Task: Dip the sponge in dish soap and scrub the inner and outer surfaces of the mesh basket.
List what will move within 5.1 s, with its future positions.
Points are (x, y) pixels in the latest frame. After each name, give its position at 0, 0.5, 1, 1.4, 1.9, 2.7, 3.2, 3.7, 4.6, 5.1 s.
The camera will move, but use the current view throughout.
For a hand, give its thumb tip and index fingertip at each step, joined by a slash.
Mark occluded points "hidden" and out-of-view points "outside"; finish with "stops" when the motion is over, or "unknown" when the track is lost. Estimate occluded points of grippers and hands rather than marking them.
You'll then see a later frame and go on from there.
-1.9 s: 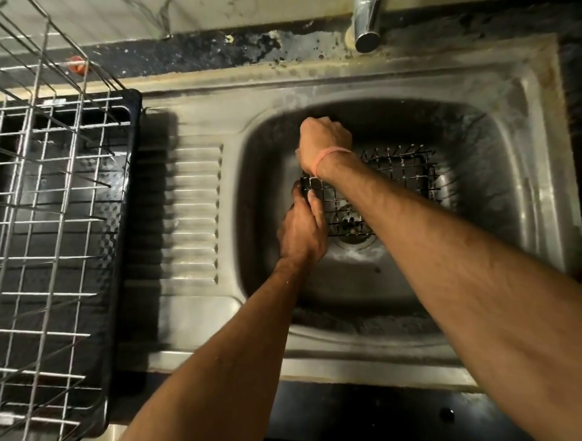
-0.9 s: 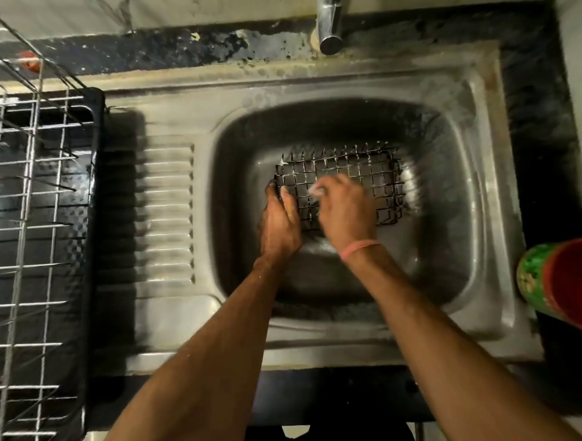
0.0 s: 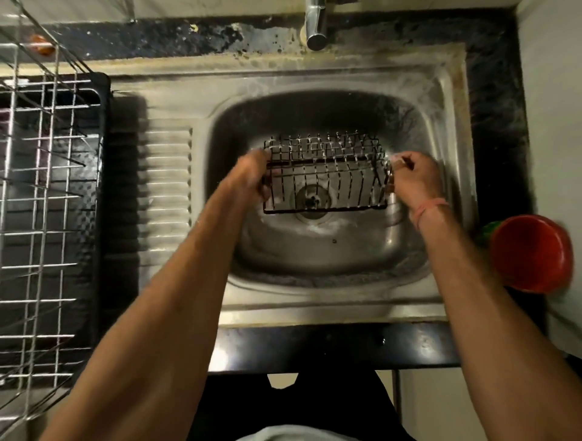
black wire mesh basket: (326, 173) (319, 145) (312, 146) (315, 146) (337, 142) (305, 160) (305, 165) (317, 185) (322, 190) (322, 190)
small green sponge: (398, 162) (384, 117) (334, 117) (352, 123) (280, 135) (312, 150) (332, 159) (352, 185) (381, 155) (411, 59)
left hand: (265, 151)/(278, 162) (276, 122)/(256, 135) (282, 120)/(247, 130) (274, 116)/(247, 129) (249, 121)/(254, 128) (252, 117)/(251, 140) (280, 139)/(242, 152) (281, 193)/(289, 187) (290, 166)/(265, 152) (350, 82)/(342, 55)
right hand: (396, 157)/(391, 154) (386, 118)/(380, 116) (346, 128)/(333, 113) (368, 130)/(351, 121) (291, 135)/(278, 132) (319, 166)/(312, 155) (326, 158)/(328, 151) (343, 183)/(342, 183) (370, 157)/(371, 143) (387, 66)/(400, 44)

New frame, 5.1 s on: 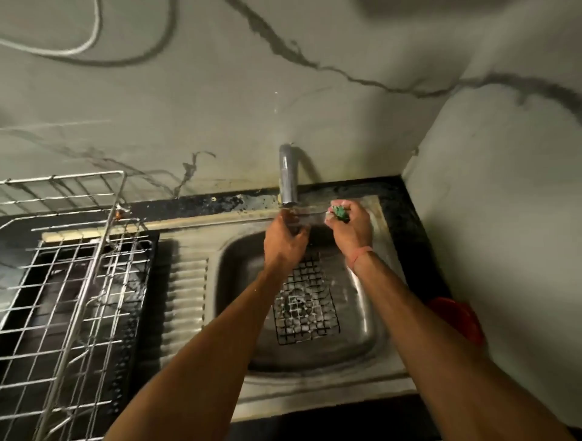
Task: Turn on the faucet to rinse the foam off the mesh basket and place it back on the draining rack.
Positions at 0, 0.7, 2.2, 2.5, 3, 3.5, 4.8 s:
black wire mesh basket: (305, 302) (305, 302) (305, 302) (305, 302) (299, 290) stops
small green sponge: (339, 213) (464, 313) hidden hidden hidden hidden hidden
left hand: (307, 227)/(300, 214) (461, 319)/(457, 314) (267, 237)/(276, 197) (267, 262)/(269, 239) (285, 290)/(270, 269) (281, 287)/(266, 269) (283, 293)/(266, 272)
right hand: (327, 217)/(332, 206) (461, 327)/(464, 320) (313, 215)/(305, 200) (308, 241)/(301, 230) (293, 284)/(297, 264) (284, 293)/(280, 263) (291, 284)/(295, 263)

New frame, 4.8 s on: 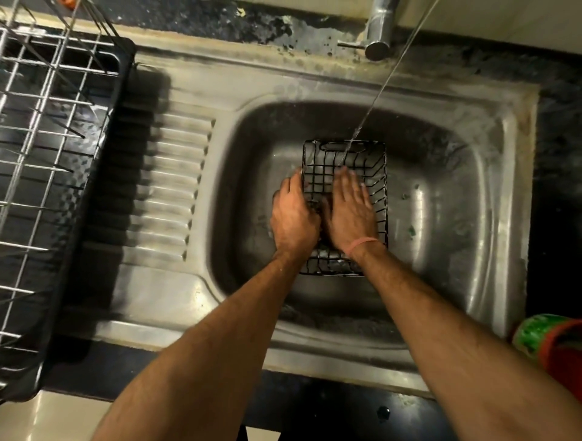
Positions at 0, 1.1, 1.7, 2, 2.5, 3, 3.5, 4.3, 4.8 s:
black wire mesh basket: (345, 207) (340, 211) (361, 204) (368, 190) (364, 188) (360, 184) (335, 182) (324, 195) (335, 188)
left hand: (311, 206)/(297, 170) (309, 193)/(290, 143) (312, 165)/(313, 156) (305, 170)/(310, 164) (298, 178)/(302, 170) (295, 184)/(298, 171) (274, 194)/(269, 184) (267, 219)/(259, 212) (306, 197)/(286, 147)
right hand: (327, 197)/(341, 170) (313, 203)/(331, 165) (315, 191)/(323, 163) (309, 192)/(314, 167) (324, 189)/(339, 166) (309, 198)/(319, 170) (320, 194)/(336, 166) (328, 190)/(350, 166) (308, 212)/(314, 169)

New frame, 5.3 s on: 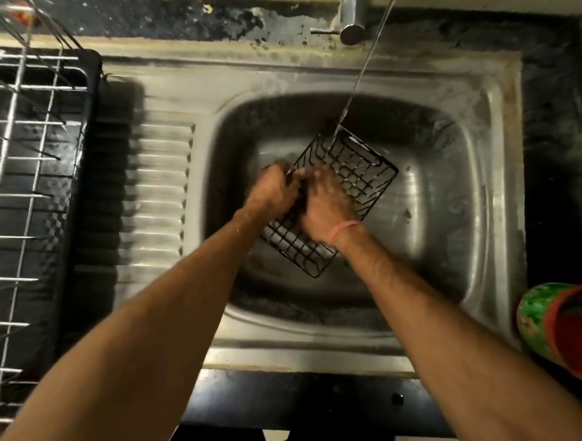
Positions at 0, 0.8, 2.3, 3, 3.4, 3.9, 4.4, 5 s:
black wire mesh basket: (331, 200) (330, 194) (351, 194) (336, 177) (336, 176) (342, 174) (351, 172) (355, 171)
left hand: (302, 169)/(299, 180) (290, 193)/(293, 194) (302, 147)/(300, 156) (272, 189)/(273, 172) (270, 184)/(271, 172) (274, 179)/(280, 172) (281, 155)/(288, 162) (280, 157)/(287, 158)
right hand: (298, 208)/(309, 167) (310, 185)/(336, 156) (315, 187)/(325, 158) (312, 190)/(327, 159) (298, 201)/(308, 171) (319, 197)/(328, 170) (321, 202)/(331, 173) (306, 199)/(316, 163)

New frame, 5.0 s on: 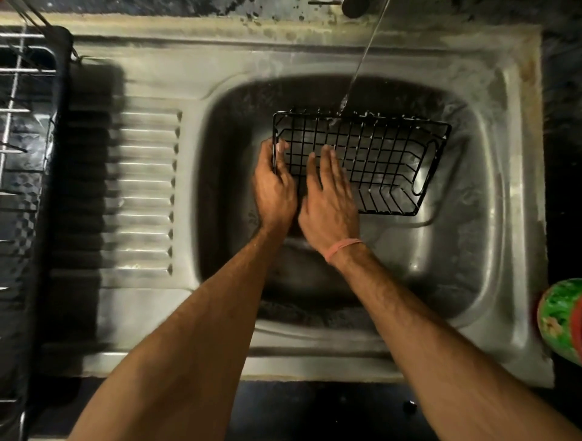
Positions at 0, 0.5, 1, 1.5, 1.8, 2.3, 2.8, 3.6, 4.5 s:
black wire mesh basket: (357, 162) (355, 161) (335, 157) (344, 160) (343, 158) (340, 156) (342, 158) (328, 161) (327, 162)
left hand: (276, 148)/(284, 149) (274, 148)/(282, 148) (259, 146)/(265, 142) (266, 144)/(272, 143) (267, 145)/(273, 141) (266, 148)/(274, 141) (266, 147)/(273, 140) (292, 143)/(268, 106) (287, 166)/(273, 117)
right hand: (305, 193)/(316, 154) (331, 184)/(340, 149) (310, 191)/(312, 152) (313, 191)/(317, 146) (323, 188)/(329, 148) (337, 175)/(375, 147) (347, 181)/(365, 152) (325, 186)/(351, 135) (361, 158)/(372, 115)

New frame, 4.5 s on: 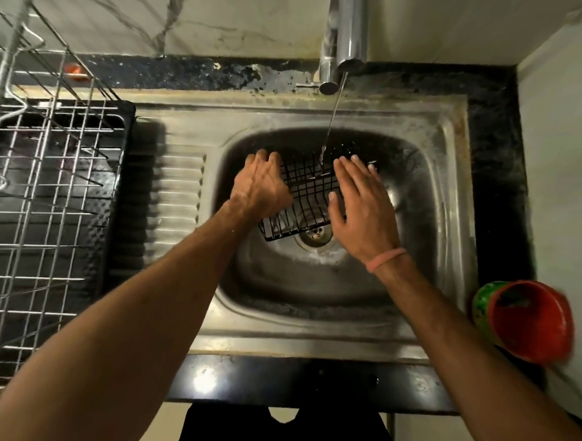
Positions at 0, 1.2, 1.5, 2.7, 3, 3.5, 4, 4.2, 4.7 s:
black wire mesh basket: (314, 191) (321, 182) (322, 181) (329, 174) (340, 182) (356, 179) (361, 184) (354, 186) (319, 182)
left hand: (283, 194)/(273, 157) (303, 196)/(284, 159) (302, 193)/(285, 159) (317, 188)/(302, 146) (282, 194)/(283, 142) (298, 182)/(296, 134) (301, 190)/(304, 152) (296, 187)/(296, 152) (297, 193)/(281, 147)
right hand: (335, 190)/(343, 159) (312, 184)/(324, 153) (312, 179)/(326, 148) (329, 176)/(341, 145) (299, 193)/(306, 158) (316, 171)/(335, 141) (290, 186)/(297, 152) (331, 176)/(344, 148) (300, 178)/(311, 146)

